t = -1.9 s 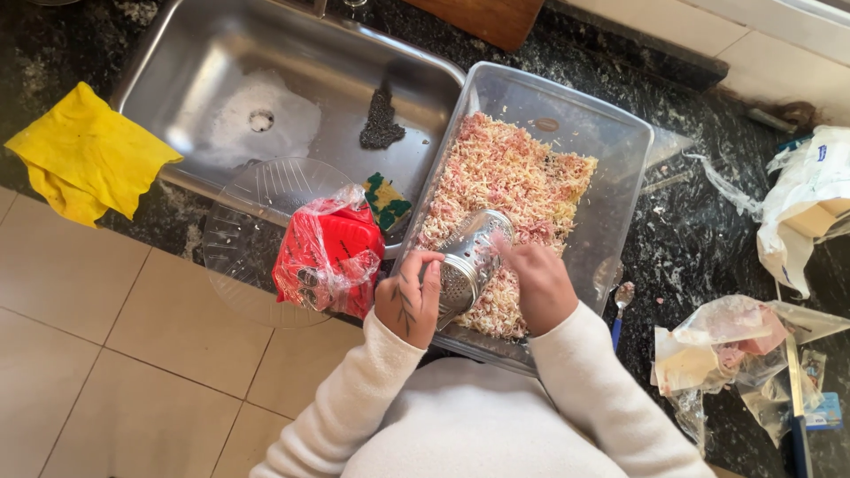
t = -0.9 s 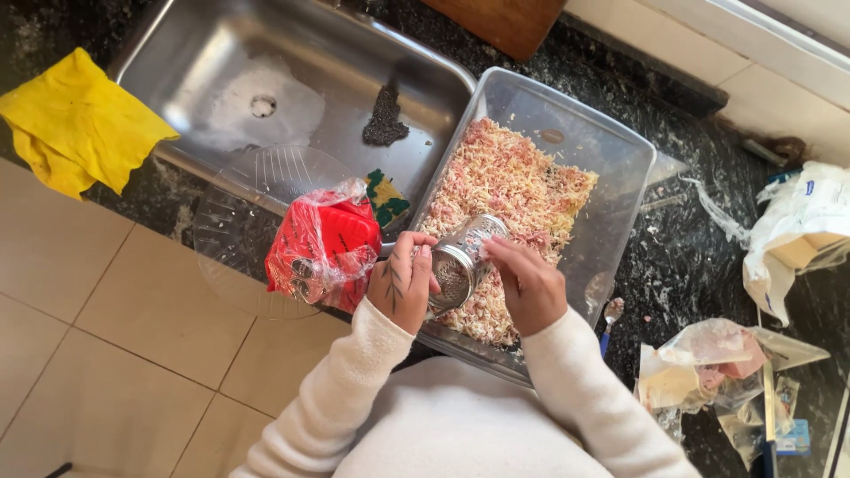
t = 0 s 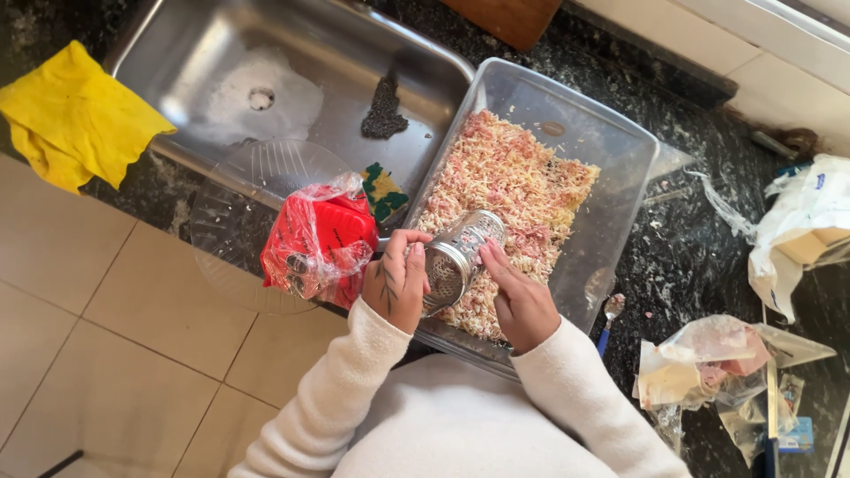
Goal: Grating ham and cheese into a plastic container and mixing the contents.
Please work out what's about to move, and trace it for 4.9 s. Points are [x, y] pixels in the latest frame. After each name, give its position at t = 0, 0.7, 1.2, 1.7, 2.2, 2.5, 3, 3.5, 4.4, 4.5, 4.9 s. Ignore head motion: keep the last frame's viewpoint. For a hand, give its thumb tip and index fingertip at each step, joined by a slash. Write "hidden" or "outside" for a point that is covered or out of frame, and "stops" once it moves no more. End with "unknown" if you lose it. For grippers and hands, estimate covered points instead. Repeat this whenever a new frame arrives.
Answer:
small piece of ham: [486, 250] [482, 260] [471, 258] [484, 245] [470, 242] [471, 254] [475, 241] [503, 236] [469, 236] [469, 231] [479, 229]
left hand: [419, 247]/[427, 243] [419, 249]/[425, 248] [419, 249]/[426, 246] [419, 248]/[427, 243] [419, 245]/[427, 245] [420, 246]/[430, 246] [419, 247]/[427, 245] [446, 304]/[420, 231] [423, 261]/[403, 264] stops
right hand: [507, 289]/[483, 248] [493, 270]/[488, 247] [486, 276]/[470, 256] [494, 255]/[482, 233] [476, 265]/[466, 238] [479, 272]/[468, 249] [490, 260]/[475, 238] [518, 241]/[512, 218] [480, 258]/[464, 234] [480, 253]/[465, 231] [490, 246]/[475, 225]

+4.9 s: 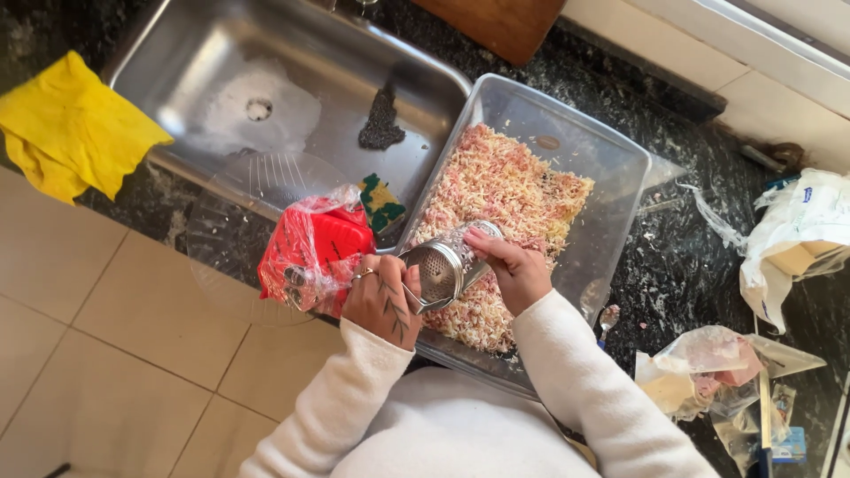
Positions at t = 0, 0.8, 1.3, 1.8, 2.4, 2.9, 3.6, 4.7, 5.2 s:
small piece of ham: [474, 239] [469, 255] [472, 250] [475, 245] [496, 260] [480, 256] [477, 247] [469, 240] [471, 249]
right hand: [485, 256]/[470, 235] [468, 259]/[469, 248] [479, 267]/[469, 249] [482, 256]/[471, 244] [507, 248]/[501, 230] [488, 273]/[483, 251] [482, 257]/[477, 244] [474, 257]/[466, 241] [491, 271]/[465, 246]

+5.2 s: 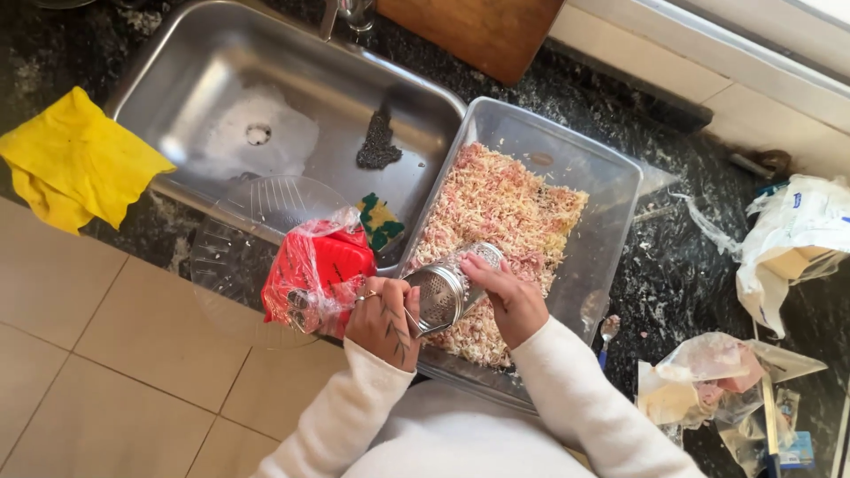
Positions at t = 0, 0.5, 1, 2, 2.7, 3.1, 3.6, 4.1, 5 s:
small piece of ham: [470, 264] [478, 272] [468, 272] [482, 272] [474, 273] [483, 272] [481, 277] [478, 258] [477, 281]
left hand: [414, 292]/[405, 293] [416, 294]/[405, 293] [426, 294]/[404, 290] [421, 294]/[409, 289] [418, 295]/[413, 285] stops
right hand: [490, 286]/[464, 261] [503, 285]/[487, 265] [474, 292]/[465, 273] [491, 278]/[484, 265] [481, 284]/[471, 268] [494, 283]/[482, 274] [481, 295]/[481, 263] [485, 273]/[473, 256] [480, 286]/[481, 270]

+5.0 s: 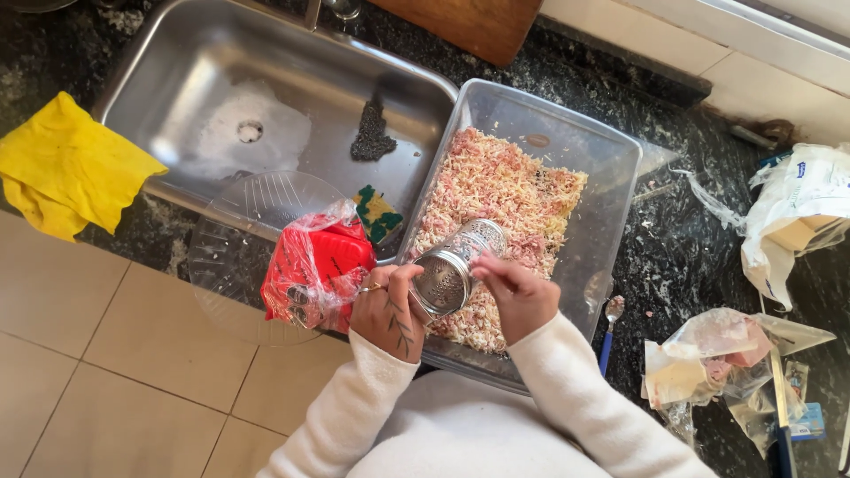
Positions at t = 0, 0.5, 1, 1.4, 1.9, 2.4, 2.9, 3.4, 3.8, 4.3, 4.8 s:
small piece of ham: [477, 268] [474, 263] [492, 252] [470, 255] [488, 246] [481, 263] [471, 260] [471, 254] [490, 248] [481, 275] [478, 267]
right hand: [479, 273]/[480, 257] [498, 310]/[473, 261] [509, 295]/[491, 251] [506, 294]/[467, 255] [499, 277]/[484, 243] [487, 298]/[484, 256] [484, 278]/[474, 248] [490, 283]/[467, 252] [496, 269]/[487, 246] [496, 278]/[490, 269] [488, 311]/[477, 264]

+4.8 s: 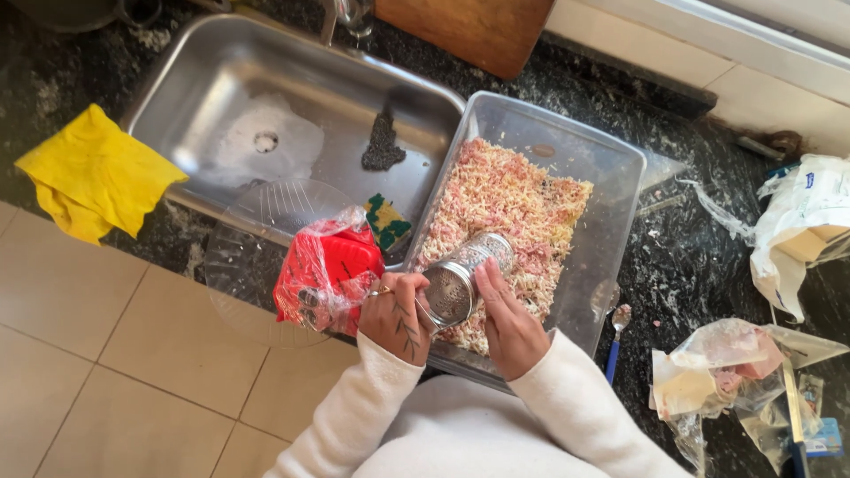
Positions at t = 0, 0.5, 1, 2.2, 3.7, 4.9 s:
small piece of ham: [483, 271] [481, 261] [504, 259] hidden hidden hidden
right hand: [495, 315]/[482, 268] [509, 304]/[479, 259] [506, 281]/[507, 251] [488, 316]/[476, 274] [485, 272]/[478, 259] [482, 292]/[480, 252]

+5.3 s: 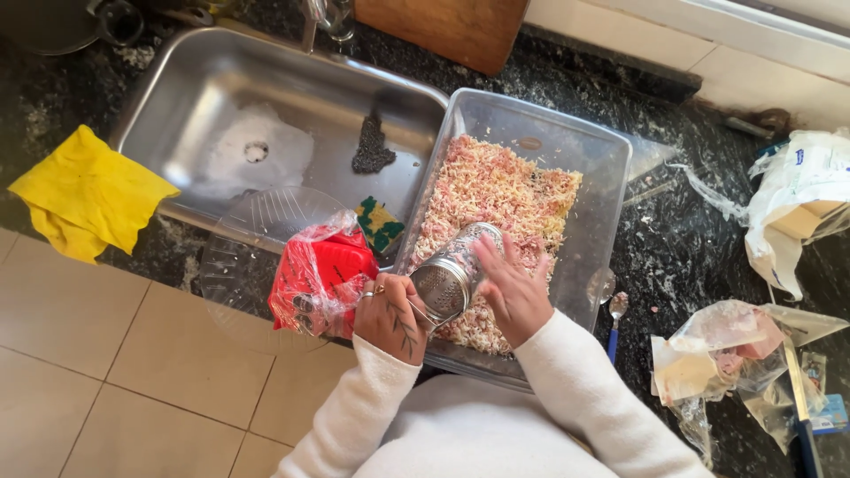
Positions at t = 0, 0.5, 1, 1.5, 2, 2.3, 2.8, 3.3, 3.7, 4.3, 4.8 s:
right hand: [482, 286]/[476, 243] [471, 295]/[466, 253] [473, 286]/[479, 242] [483, 280]/[481, 271] [470, 319]/[478, 268] [468, 326]/[473, 274] [479, 295]/[481, 253] [476, 266]/[473, 255] [467, 303]/[459, 258] [474, 298]/[468, 257] [482, 281]/[477, 239]

